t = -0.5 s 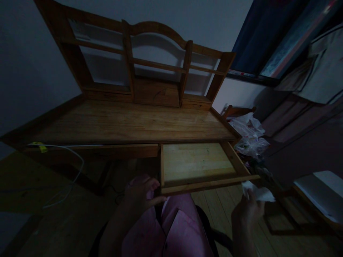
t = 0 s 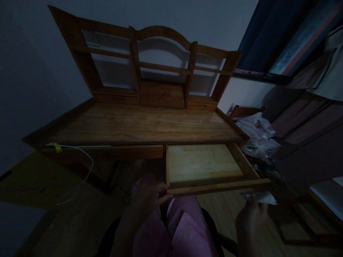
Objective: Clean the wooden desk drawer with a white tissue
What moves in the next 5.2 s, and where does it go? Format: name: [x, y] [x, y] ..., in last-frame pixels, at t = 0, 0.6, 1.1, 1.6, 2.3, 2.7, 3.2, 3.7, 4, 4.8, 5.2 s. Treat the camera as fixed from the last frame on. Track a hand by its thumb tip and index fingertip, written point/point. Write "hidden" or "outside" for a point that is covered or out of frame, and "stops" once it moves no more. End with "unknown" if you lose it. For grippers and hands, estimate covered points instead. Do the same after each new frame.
white tissue: [258, 195] [248, 191] [247, 192] [242, 189] [218, 189] [185, 192] [177, 198] [200, 196] [212, 194] [231, 191] [231, 191]
left hand: [170, 195]/[168, 195] [172, 195]/[171, 190] [182, 196]/[179, 188] [184, 190]/[179, 184] [177, 195]/[180, 181] [179, 191]/[181, 182] [176, 183]/[180, 181] [178, 186]/[178, 183] [176, 184]/[178, 182] [175, 182]/[178, 183] [174, 182]/[178, 184]

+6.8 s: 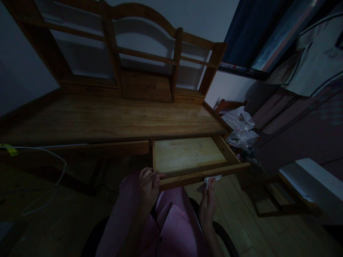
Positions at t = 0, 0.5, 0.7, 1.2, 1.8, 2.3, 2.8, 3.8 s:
white tissue: [210, 182] [206, 185] [207, 185] [207, 186] [211, 184] [214, 181] [217, 179] [195, 186]
right hand: [206, 190]/[211, 179] [204, 192]/[206, 181] [206, 191]/[207, 182] [210, 187]/[206, 183] [215, 187]/[215, 181] [215, 179]/[217, 177] [220, 178]/[221, 177] [197, 186]/[197, 184]

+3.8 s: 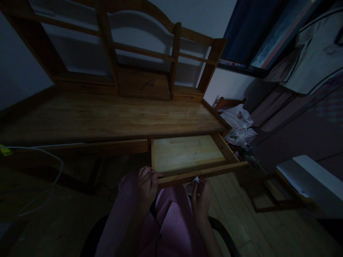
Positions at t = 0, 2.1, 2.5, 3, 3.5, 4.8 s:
white tissue: [194, 183] [235, 169] [232, 174] [222, 178] [236, 174] [254, 162]
right hand: [196, 183]/[196, 182] [231, 169]/[229, 162] [232, 171]/[226, 164] [226, 171]/[223, 178] [239, 167]/[239, 172] [249, 164]/[252, 162]

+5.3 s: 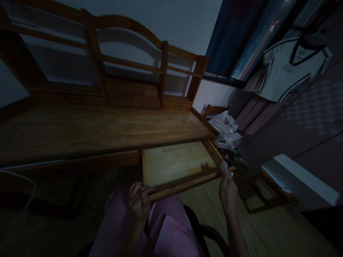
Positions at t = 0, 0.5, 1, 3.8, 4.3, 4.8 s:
white tissue: [226, 170] [202, 176] [161, 190] [153, 193] [150, 195] [169, 193]
left hand: [144, 194]/[154, 191] [139, 197]/[154, 191] [139, 198]/[151, 191] [138, 196]/[148, 189] [139, 194]/[147, 190] unknown
right hand: [226, 173]/[226, 166] [202, 183]/[199, 171] [162, 204]/[154, 185] [157, 206]/[148, 188] [155, 212]/[144, 195] [175, 206]/[164, 191]

